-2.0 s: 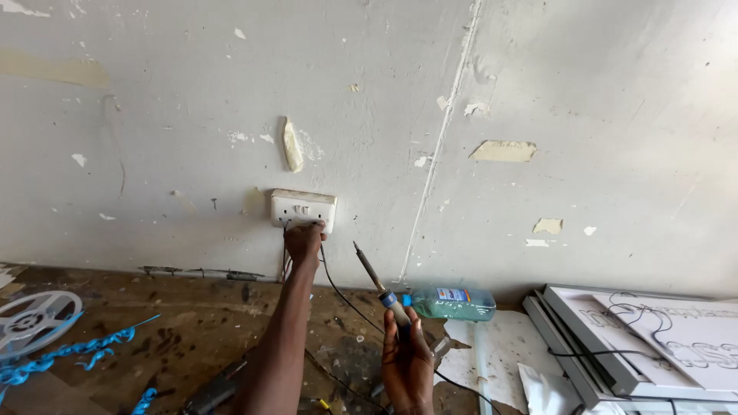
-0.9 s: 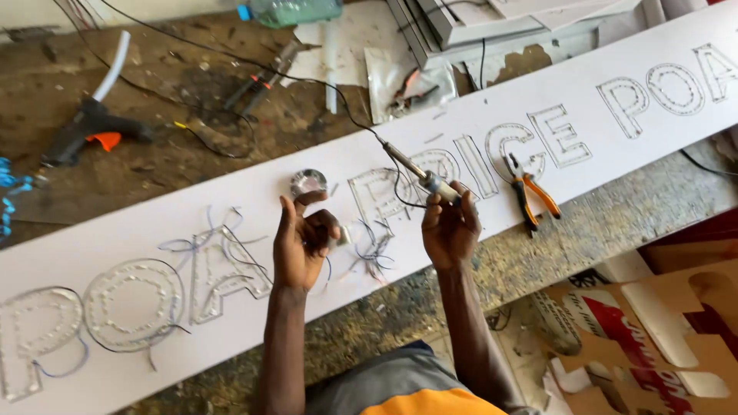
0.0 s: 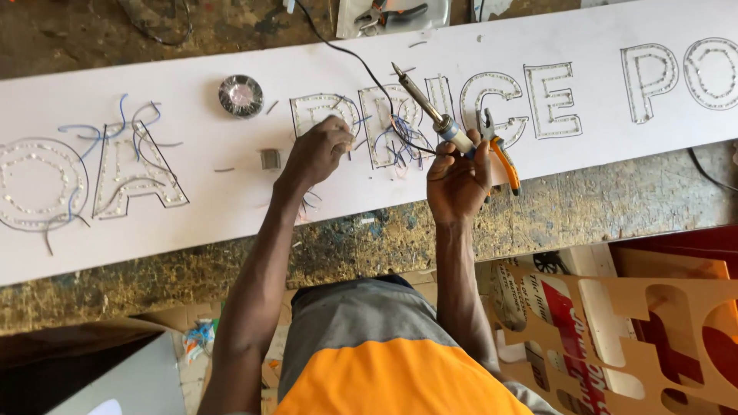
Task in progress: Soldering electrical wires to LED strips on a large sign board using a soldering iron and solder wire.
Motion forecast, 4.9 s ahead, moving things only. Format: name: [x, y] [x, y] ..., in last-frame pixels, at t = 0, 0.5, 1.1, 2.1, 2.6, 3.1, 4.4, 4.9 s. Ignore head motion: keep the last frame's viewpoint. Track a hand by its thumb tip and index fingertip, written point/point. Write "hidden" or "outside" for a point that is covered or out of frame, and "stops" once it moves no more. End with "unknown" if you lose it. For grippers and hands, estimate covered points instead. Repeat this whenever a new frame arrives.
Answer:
soldering iron with blue and grey handle: [446, 128] [426, 139] [411, 126] [417, 157] stops
left hand: [344, 147]/[352, 145] [347, 145]/[352, 130] [296, 153]/[302, 129] [337, 137]/[337, 138] [339, 137]/[338, 139] [339, 139]/[338, 142] [338, 140]/[337, 143] [312, 171]/[313, 173]
right hand: [486, 147]/[472, 131] [470, 152]/[452, 139] [450, 135]/[434, 127] [457, 151]/[442, 154] [454, 151]/[439, 153] [454, 151]/[439, 154] [452, 150]/[438, 153] [459, 154]/[443, 156]

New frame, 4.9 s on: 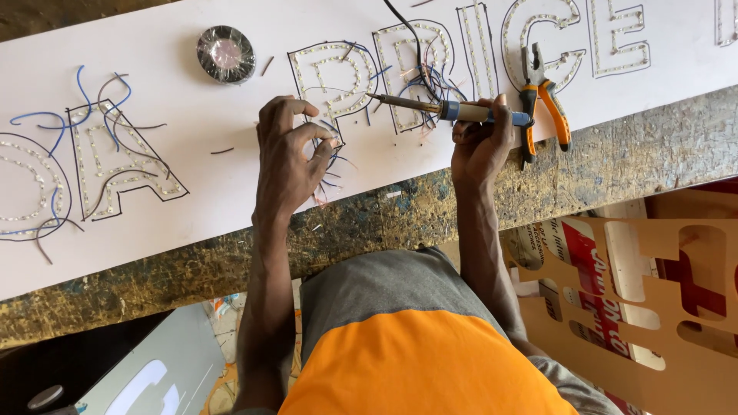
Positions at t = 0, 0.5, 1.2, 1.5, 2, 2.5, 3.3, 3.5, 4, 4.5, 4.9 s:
soldering iron with blue and grey handle: [451, 111] [453, 114] [472, 119] [495, 99] [515, 94] [519, 99] [456, 114] [451, 115] [446, 114] stops
short thin wire piece: hidden hidden hidden hidden hidden outside [349, 92] [354, 91] stops
left hand: [327, 141]/[328, 144] [323, 154]/[322, 154] [311, 135]/[316, 130] [382, 135]/[386, 128] [454, 78]/[443, 70] [411, 9]/[410, 8] [339, 92]/[340, 93] [336, 102]/[343, 96] [344, 102]/[350, 97] stops
right hand: [504, 102]/[482, 106] [506, 107]/[487, 107] [524, 104]/[505, 109] [546, 105]/[528, 100] [550, 111]/[534, 97] [553, 114]/[535, 101] [515, 108]/[491, 112] [511, 108]/[487, 111] [505, 109]/[482, 112] stops

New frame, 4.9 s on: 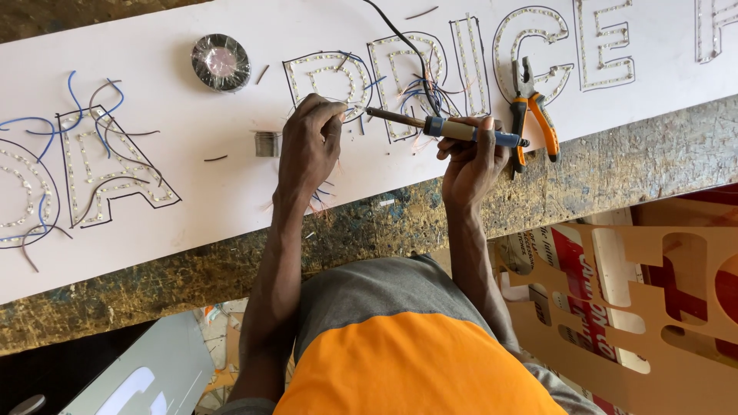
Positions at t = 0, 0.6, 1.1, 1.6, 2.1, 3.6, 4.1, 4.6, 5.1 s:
soldering iron with blue and grey handle: [436, 126] [433, 128] [432, 129] [431, 129] [442, 128] [508, 126] [521, 128] [475, 130] [437, 135]
short thin wire piece: [349, 107] [349, 112] [350, 113] [349, 113] [348, 122] hidden hidden hidden hidden
left hand: [337, 112]/[345, 109] [338, 116]/[344, 113] [338, 117]/[344, 113] [338, 117]/[344, 113] [336, 130]/[342, 126] [453, 136]/[460, 140] [468, 119]/[475, 115] [339, 109]/[342, 105] [341, 116]/[348, 115]
right hand: [493, 123]/[469, 125] [490, 124]/[468, 126] [489, 125]/[467, 128] [487, 125]/[465, 127] [500, 125]/[475, 124] [545, 141]/[525, 131] [555, 141]/[535, 131] [534, 135]/[508, 129] [494, 136]/[469, 134]

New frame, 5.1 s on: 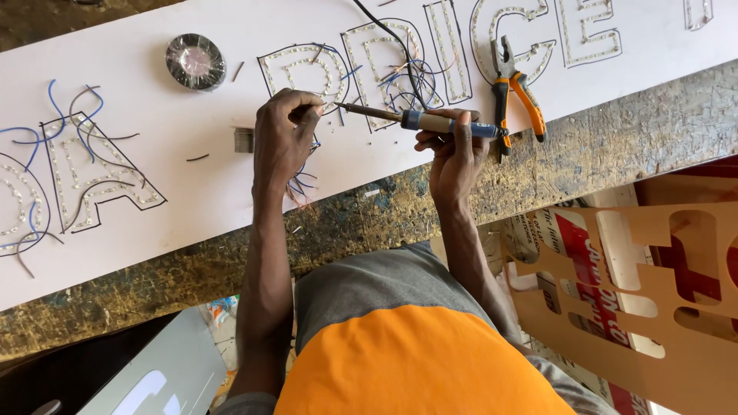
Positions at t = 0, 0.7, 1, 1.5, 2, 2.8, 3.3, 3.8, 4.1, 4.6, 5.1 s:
soldering iron with blue and grey handle: [413, 120] [406, 119] [405, 120] [404, 122] [403, 122] [401, 122] [413, 121] [460, 116] [491, 108] [492, 112] [482, 107]
short thin wire piece: [329, 104] [327, 108] [329, 109] [328, 110] [327, 111] [325, 112] [317, 139] hidden hidden hidden hidden
left hand: [315, 106]/[322, 106] [317, 109]/[324, 108] [318, 110]/[325, 109] [319, 113]/[324, 112] [316, 113]/[322, 111] [315, 112]/[320, 112] [310, 141]/[315, 141] [320, 122]/[324, 119] [400, 122]/[412, 123] [414, 119]/[419, 120] [335, 98]/[329, 94]
right hand: [470, 116]/[446, 116] [460, 117]/[440, 117] [459, 117]/[440, 117] [458, 118]/[438, 118] [457, 117]/[436, 117] [455, 118]/[433, 117] [469, 119]/[446, 117] [518, 117]/[492, 114] [536, 121]/[511, 110] [535, 121]/[512, 112] [525, 116]/[503, 107]

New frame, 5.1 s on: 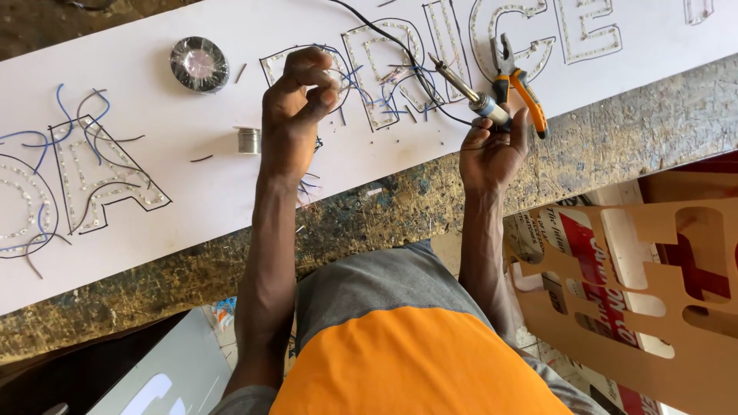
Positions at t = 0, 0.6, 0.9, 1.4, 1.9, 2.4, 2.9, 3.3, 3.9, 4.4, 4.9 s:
soldering iron with blue and grey handle: [482, 105] [450, 116] [422, 119] [404, 122] [401, 122] [399, 121] [397, 120] [395, 120] [394, 122] [399, 120] [410, 120]
short dark wire piece: hidden [308, 86] [319, 114] [326, 112] [324, 112] [324, 112] [323, 114] [321, 114] [320, 115] [319, 115] [327, 158]
left hand: [336, 96]/[330, 92] [303, 91]/[307, 90] [314, 118]/[313, 121] [316, 115]/[316, 119] [315, 115]/[316, 117] [315, 114]/[315, 118] [313, 115]/[313, 118] [311, 115]/[311, 118] [310, 117]/[311, 121] [310, 117]/[311, 120] [322, 159]/[323, 157]
right hand: [525, 113]/[503, 105] [504, 116]/[480, 112] [480, 115]/[455, 114] [458, 118]/[437, 118] [454, 118]/[434, 118] [452, 117]/[431, 117] [448, 117]/[428, 117] [447, 116]/[426, 117] [445, 118]/[425, 117] [452, 117]/[430, 118] [465, 118]/[441, 116]

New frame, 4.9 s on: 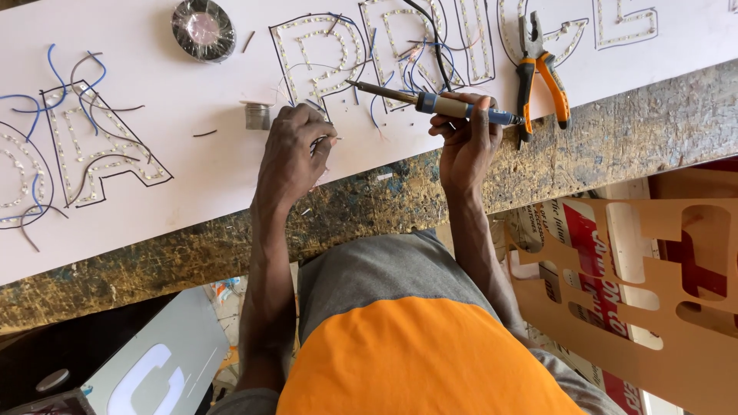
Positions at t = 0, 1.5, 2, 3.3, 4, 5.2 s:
soldering iron with blue and grey handle: [429, 103] [404, 0] [455, 75] [418, 96] stops
short blue wire piece: hidden [260, 60] [333, 79] [337, 88] stops
left hand: [333, 139]/[334, 138] [258, 75]/[258, 64] [323, 87]/[330, 81] [325, 97]/[330, 96] stops
right hand: [488, 103]/[462, 100] outside/[444, 7] [515, 73]/[491, 71] [471, 88]/[454, 91] stops

